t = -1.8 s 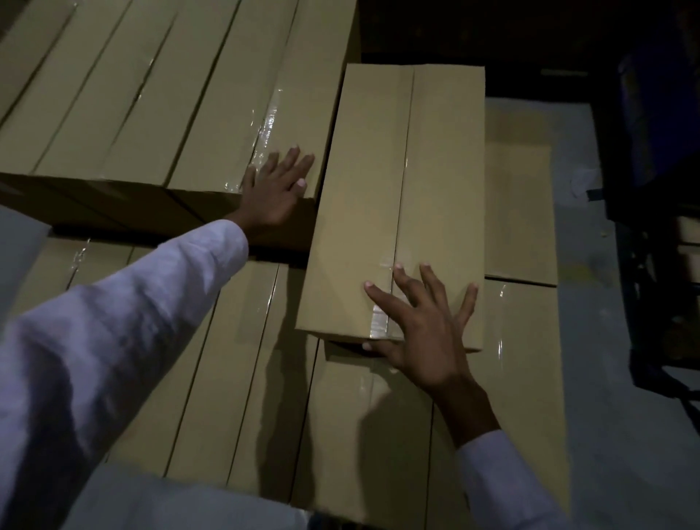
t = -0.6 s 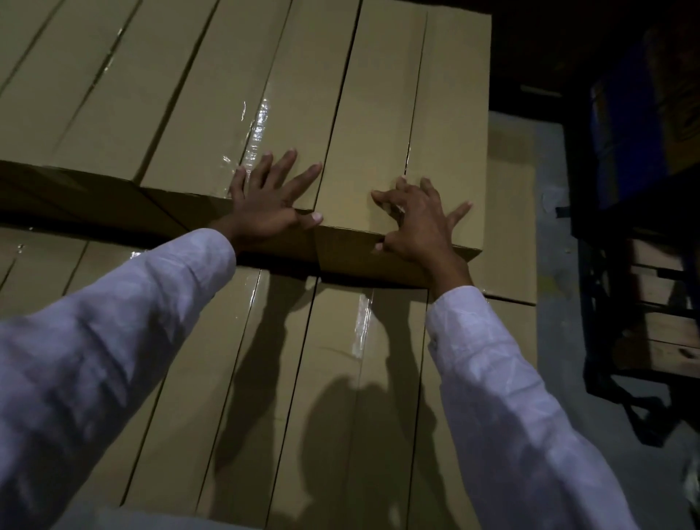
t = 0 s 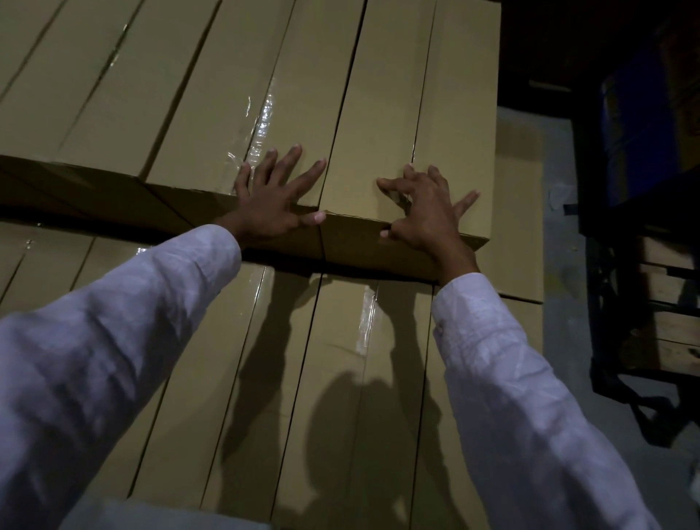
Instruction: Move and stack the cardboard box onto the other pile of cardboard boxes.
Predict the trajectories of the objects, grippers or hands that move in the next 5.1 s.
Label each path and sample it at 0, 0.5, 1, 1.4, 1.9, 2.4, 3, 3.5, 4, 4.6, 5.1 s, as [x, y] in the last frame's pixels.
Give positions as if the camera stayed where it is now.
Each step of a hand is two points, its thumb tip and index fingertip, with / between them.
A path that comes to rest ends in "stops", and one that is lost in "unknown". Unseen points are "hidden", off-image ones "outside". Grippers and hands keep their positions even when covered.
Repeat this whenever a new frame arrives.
taped brown cardboard box: [413, 120] [414, 117] [415, 122] [419, 124] [419, 129] [419, 129] [421, 126] [419, 132] [418, 130] [419, 136] [422, 135]
left hand: [326, 212]/[322, 157] [322, 207]/[322, 159] [322, 208]/[319, 158] [321, 203]/[317, 156] [305, 293]/[302, 266] [322, 226]/[317, 194] [296, 224]/[301, 190] [314, 209]/[307, 196] [317, 203]/[304, 195] [315, 204]/[309, 191] [317, 204]/[317, 182]
right hand: [382, 231]/[383, 177] [383, 225]/[385, 172] [380, 227]/[383, 173] [376, 227]/[383, 173] [395, 309]/[411, 265] [444, 253]/[490, 212] [436, 260]/[477, 215] [435, 261]/[480, 215] [439, 258]/[482, 212] [441, 261]/[484, 215] [444, 259]/[489, 213]

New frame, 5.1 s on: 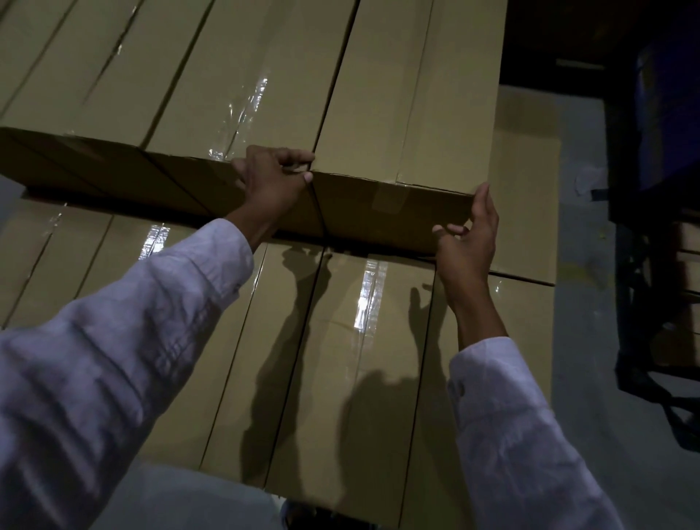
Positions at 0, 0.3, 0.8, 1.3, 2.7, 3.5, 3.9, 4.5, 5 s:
left hand: [309, 173]/[310, 152] [298, 162]/[306, 151] [306, 175]/[306, 164] [324, 241]/[309, 175] outside unknown
right hand: [438, 229]/[486, 180] [429, 231]/[483, 183] [434, 243]/[483, 182] [426, 285]/[460, 222] unknown

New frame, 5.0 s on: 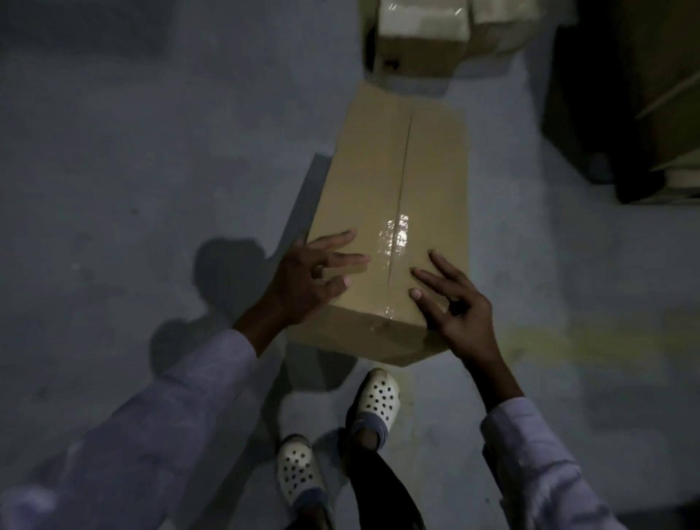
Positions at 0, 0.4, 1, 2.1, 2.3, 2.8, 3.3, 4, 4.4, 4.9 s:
taped brown cardboard box: [394, 219] [620, 145] hidden hidden hidden hidden hidden hidden hidden outside

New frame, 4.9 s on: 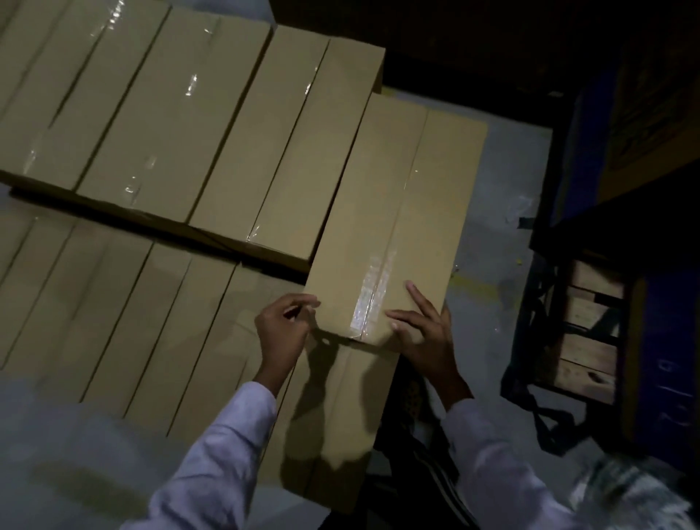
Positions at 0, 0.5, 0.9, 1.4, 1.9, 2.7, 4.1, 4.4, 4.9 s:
taped brown cardboard box: [396, 224] [394, 224] [399, 198] [399, 185] [401, 177] [404, 169] [409, 165] stops
left hand: [309, 308]/[316, 296] [309, 316]/[298, 312] [315, 287]/[301, 285] [320, 273]/[306, 272] [313, 267]/[305, 265] [310, 261]/[311, 262] [302, 342]/[303, 333] [288, 407]/[288, 392] outside/[272, 509]
right hand: [394, 316]/[389, 305] [397, 313]/[436, 288] [402, 279]/[443, 255] [410, 266]/[452, 240] [408, 260]/[452, 237] [409, 253]/[453, 232] [397, 302]/[428, 287] [358, 362]/[370, 340] outside

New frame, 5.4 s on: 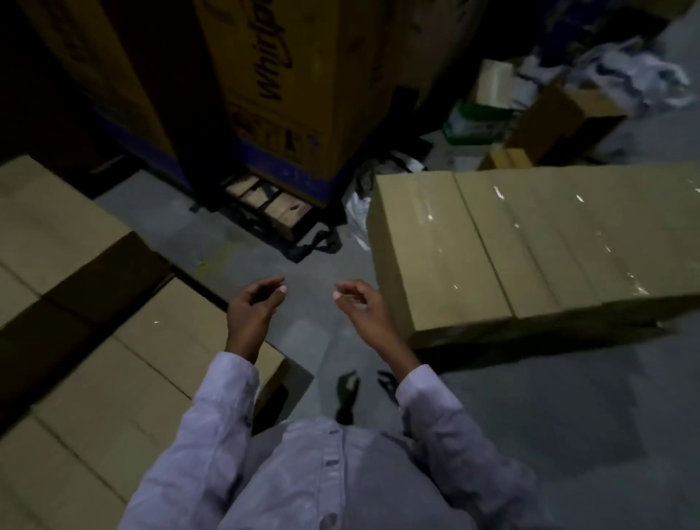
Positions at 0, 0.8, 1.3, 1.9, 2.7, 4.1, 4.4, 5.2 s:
taped brown cardboard box: [437, 254] [437, 254] [437, 254] [422, 254] [402, 258] [406, 208] [357, 294] outside
left hand: [285, 288]/[282, 277] [443, 353]/[430, 320] [432, 311]/[426, 288] [406, 312]/[409, 282] [409, 310]/[397, 284] [463, 277]/[438, 236] [467, 384]/[418, 348] outside
right hand: [333, 291]/[335, 286] [549, 379]/[550, 363] [512, 302]/[511, 290] [486, 292]/[482, 278] [460, 307]/[452, 285] [495, 261]/[487, 244] [474, 333]/[459, 318] outside

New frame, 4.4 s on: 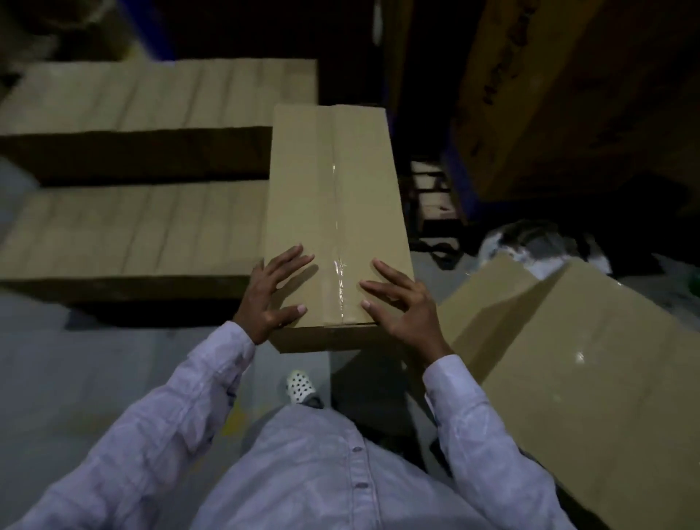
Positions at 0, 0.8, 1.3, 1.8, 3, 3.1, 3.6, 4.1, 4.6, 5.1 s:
taped brown cardboard box: [336, 219] outside outside outside outside outside outside outside outside outside
left hand: [309, 300]/[309, 253] outside outside outside outside outside outside outside outside outside
right hand: [365, 299]/[366, 279] outside outside outside unknown

